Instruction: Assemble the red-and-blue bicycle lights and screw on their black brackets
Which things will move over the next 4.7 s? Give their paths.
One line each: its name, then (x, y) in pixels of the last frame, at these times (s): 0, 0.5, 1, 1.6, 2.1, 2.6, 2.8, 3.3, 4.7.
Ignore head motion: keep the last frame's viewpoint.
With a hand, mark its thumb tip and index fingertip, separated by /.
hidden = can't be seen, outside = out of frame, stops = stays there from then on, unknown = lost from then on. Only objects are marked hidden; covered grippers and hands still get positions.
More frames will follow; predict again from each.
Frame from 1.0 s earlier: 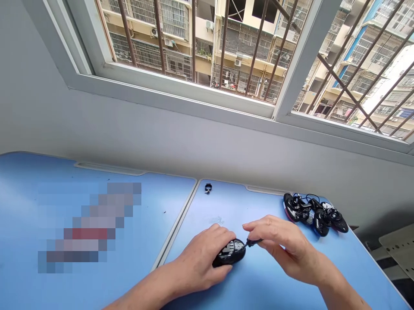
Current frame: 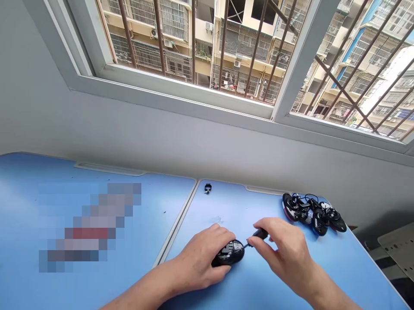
small black screwdriver: (258, 236) (253, 249) (257, 234) (255, 245) (255, 241) (256, 236) (257, 252) (255, 235) (253, 236)
left hand: (218, 267)/(231, 255) (219, 266)/(231, 256) (219, 266)/(232, 256) (219, 265)/(232, 256) (219, 265)/(233, 255) (219, 265)/(232, 255) (220, 265)/(232, 254) (220, 268)/(233, 253) (220, 268)/(234, 235)
right hand: (253, 237)/(256, 236) (257, 250)/(239, 239) (248, 240)/(255, 239) (265, 248)/(246, 237) (250, 242)/(255, 246) (255, 240)/(252, 234) (259, 251)/(245, 251) (260, 236)/(247, 223) (262, 238)/(248, 227)

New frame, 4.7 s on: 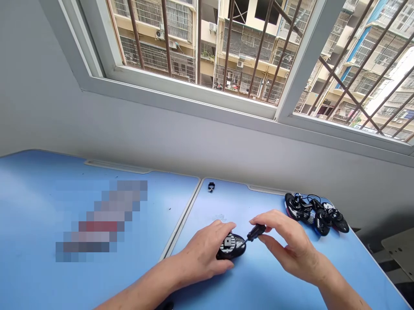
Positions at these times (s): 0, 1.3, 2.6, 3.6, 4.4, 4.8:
left hand: (223, 264)/(237, 233) (222, 273)/(232, 258) (222, 264)/(236, 250) (225, 268)/(235, 251) (222, 262)/(236, 248) (222, 261)/(237, 249)
right hand: (265, 235)/(252, 224) (264, 242)/(254, 233) (259, 232)/(261, 226) (258, 235)/(257, 226) (258, 232)/(255, 223) (268, 235)/(257, 228)

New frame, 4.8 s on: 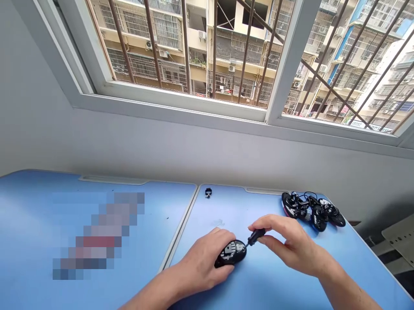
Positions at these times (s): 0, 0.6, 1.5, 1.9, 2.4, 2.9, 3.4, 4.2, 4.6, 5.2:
black oval bicycle light: (231, 253) (229, 245) stops
small black screwdriver: (256, 236) (250, 233) (254, 228) (256, 227) (254, 224) (256, 225) (255, 228) stops
left hand: (222, 266)/(236, 252) (224, 255)/(238, 243) (226, 255)/(240, 245) (226, 255)/(241, 245) (226, 256)/(240, 248) stops
right hand: (263, 236)/(251, 230) (254, 236)/(247, 226) (260, 227)/(254, 220) (262, 226)/(258, 223) (261, 225)/(254, 215) (258, 221)/(261, 220) (265, 225)/(254, 218) (259, 231)/(253, 227) (255, 230)/(251, 220) (255, 228)/(255, 227)

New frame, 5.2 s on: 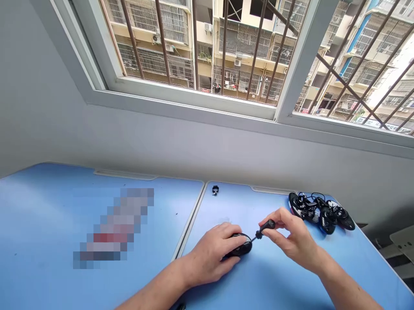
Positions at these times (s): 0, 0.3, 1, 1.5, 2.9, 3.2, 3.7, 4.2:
small black screwdriver: (264, 229) (264, 228) (264, 233) (266, 237) (263, 236) (264, 235) (261, 236) (273, 223)
left hand: (231, 253)/(248, 248) (232, 257)/(248, 250) (231, 257)/(248, 249) (231, 257)/(249, 248) (232, 254)/(248, 249) (232, 254)/(249, 248) (236, 254)/(250, 248) (229, 256)/(244, 234)
right hand: (263, 228)/(263, 226) (268, 230)/(261, 217) (262, 234)/(266, 235) (269, 243)/(256, 227) (270, 238)/(254, 225) (267, 236)/(256, 234) (263, 237)/(256, 239) (278, 224)/(272, 217)

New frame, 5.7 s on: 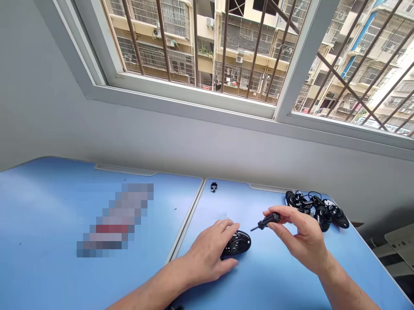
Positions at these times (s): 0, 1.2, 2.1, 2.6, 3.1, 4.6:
small black screwdriver: (267, 221) (258, 225) stops
left hand: (228, 258)/(242, 232) (227, 252)/(235, 242) stops
right hand: (272, 223)/(268, 213) (263, 226)/(257, 219) (265, 229)/(254, 217) (264, 225)/(255, 212) (260, 225)/(258, 213) (258, 227)/(253, 211)

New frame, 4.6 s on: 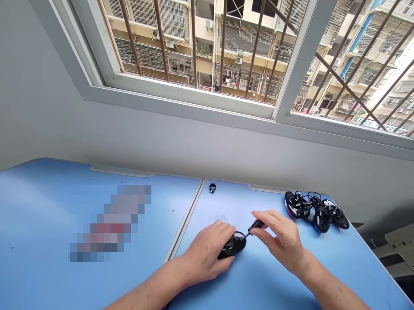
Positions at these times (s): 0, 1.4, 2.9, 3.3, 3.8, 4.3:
small black screwdriver: (256, 226) (253, 233) (251, 234) (250, 242) (254, 233) (254, 237)
right hand: (257, 228)/(252, 213) (255, 235)/(247, 222) (259, 238)/(246, 221) (252, 245)/(243, 233) (254, 237)/(246, 224) (255, 242)/(246, 235)

